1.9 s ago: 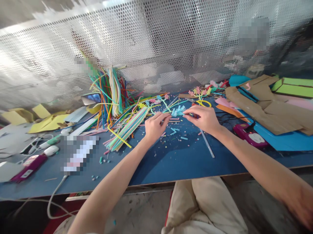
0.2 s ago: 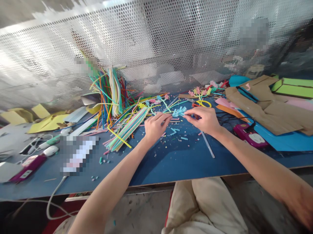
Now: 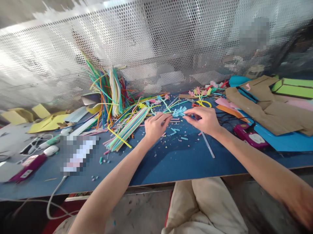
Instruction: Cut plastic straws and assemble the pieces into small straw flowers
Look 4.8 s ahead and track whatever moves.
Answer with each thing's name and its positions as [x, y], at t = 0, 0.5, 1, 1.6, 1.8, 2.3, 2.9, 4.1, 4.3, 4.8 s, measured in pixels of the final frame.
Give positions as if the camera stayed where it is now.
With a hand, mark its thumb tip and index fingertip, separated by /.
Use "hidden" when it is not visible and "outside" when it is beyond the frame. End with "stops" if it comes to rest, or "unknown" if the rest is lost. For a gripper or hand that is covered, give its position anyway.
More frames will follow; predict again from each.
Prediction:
right hand: [186, 117]/[185, 116] [186, 116]/[185, 116] [186, 115]/[185, 116] [187, 114]/[186, 115] [187, 114]/[186, 115] [186, 115]/[186, 115] [188, 112]/[183, 109] [187, 116]/[185, 116] [187, 116]/[184, 116] [187, 118]/[186, 114]

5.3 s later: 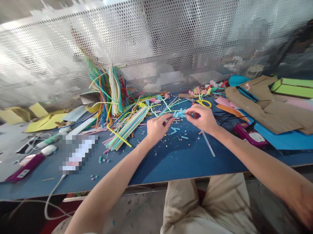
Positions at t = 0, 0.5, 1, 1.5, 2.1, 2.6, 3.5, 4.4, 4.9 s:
red and yellow handled scissors: [201, 103] [201, 103] [201, 103] [201, 103] [201, 103] [201, 103] hidden [204, 89] [204, 98]
dark blue hot glue gun: hidden hidden hidden hidden hidden [198, 115] hidden [196, 123] [196, 123]
right hand: [187, 116]/[186, 115] [188, 114]/[188, 114] [186, 116]/[185, 115] [189, 112]/[189, 113] [185, 117]/[184, 116] [203, 109]/[200, 105] unknown

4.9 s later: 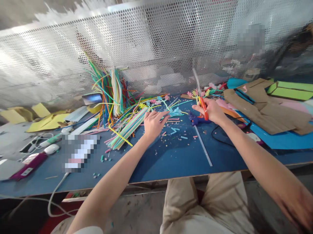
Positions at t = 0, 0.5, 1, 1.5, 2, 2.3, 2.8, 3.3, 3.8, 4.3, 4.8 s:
light blue straw flower: [175, 112] [171, 109] [173, 112] [173, 113] [173, 112] [173, 111] [169, 108] [169, 107] [171, 109] [173, 111] [168, 107]
red and yellow handled scissors: [201, 99] [193, 114] [192, 115] [191, 114] [192, 114] [190, 112] [191, 109] [190, 111] [189, 110] [191, 108] [187, 112]
left hand: [168, 117]/[168, 113] [165, 114]/[164, 111] [166, 116]/[167, 112] [166, 116]/[168, 113] [166, 116]/[167, 112] [166, 116]/[167, 112] [162, 112]/[163, 110] [162, 113]/[163, 107] [164, 114]/[166, 110] [165, 115]/[167, 110] [161, 112]/[162, 110]
right hand: [193, 107]/[198, 109] [190, 122]/[198, 118] [189, 123]/[198, 120] [190, 123]/[197, 119] [191, 122]/[200, 119] [192, 117]/[202, 118] [189, 117]/[198, 112] [188, 119]/[197, 113] [187, 119]/[197, 114] [188, 116]/[197, 113] [189, 118]/[193, 112]

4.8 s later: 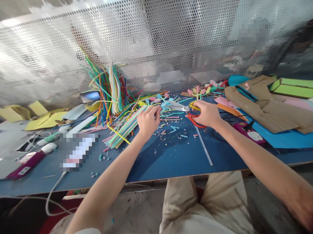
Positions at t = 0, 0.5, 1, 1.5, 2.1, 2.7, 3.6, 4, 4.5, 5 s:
red and yellow handled scissors: [187, 109] [188, 109] [187, 109] [188, 109] [188, 109] [185, 112] [183, 112] [185, 113] [185, 113] [193, 103]
right hand: [188, 116]/[193, 110] [187, 115]/[193, 110] [186, 116]/[193, 113] [187, 115]/[195, 114] [187, 115]/[199, 115] [185, 119]/[193, 115] [182, 119]/[191, 116] [186, 118]/[193, 117] [186, 118]/[195, 119] [189, 114]/[199, 108]

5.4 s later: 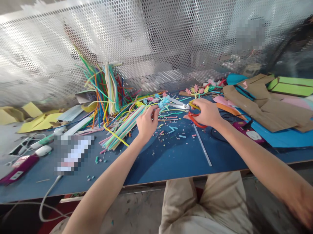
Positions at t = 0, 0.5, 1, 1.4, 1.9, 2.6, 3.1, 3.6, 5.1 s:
red and yellow handled scissors: [187, 108] [187, 108] [187, 107] [186, 108] [185, 109] [190, 104] [188, 107] [187, 107] [190, 102]
right hand: [185, 117]/[192, 109] [185, 115]/[193, 110] [184, 116]/[191, 108] [185, 115]/[191, 109] [185, 115]/[192, 112] [186, 113]/[195, 107] [185, 115]/[194, 111] [185, 115]/[194, 111] [188, 111]/[196, 107]

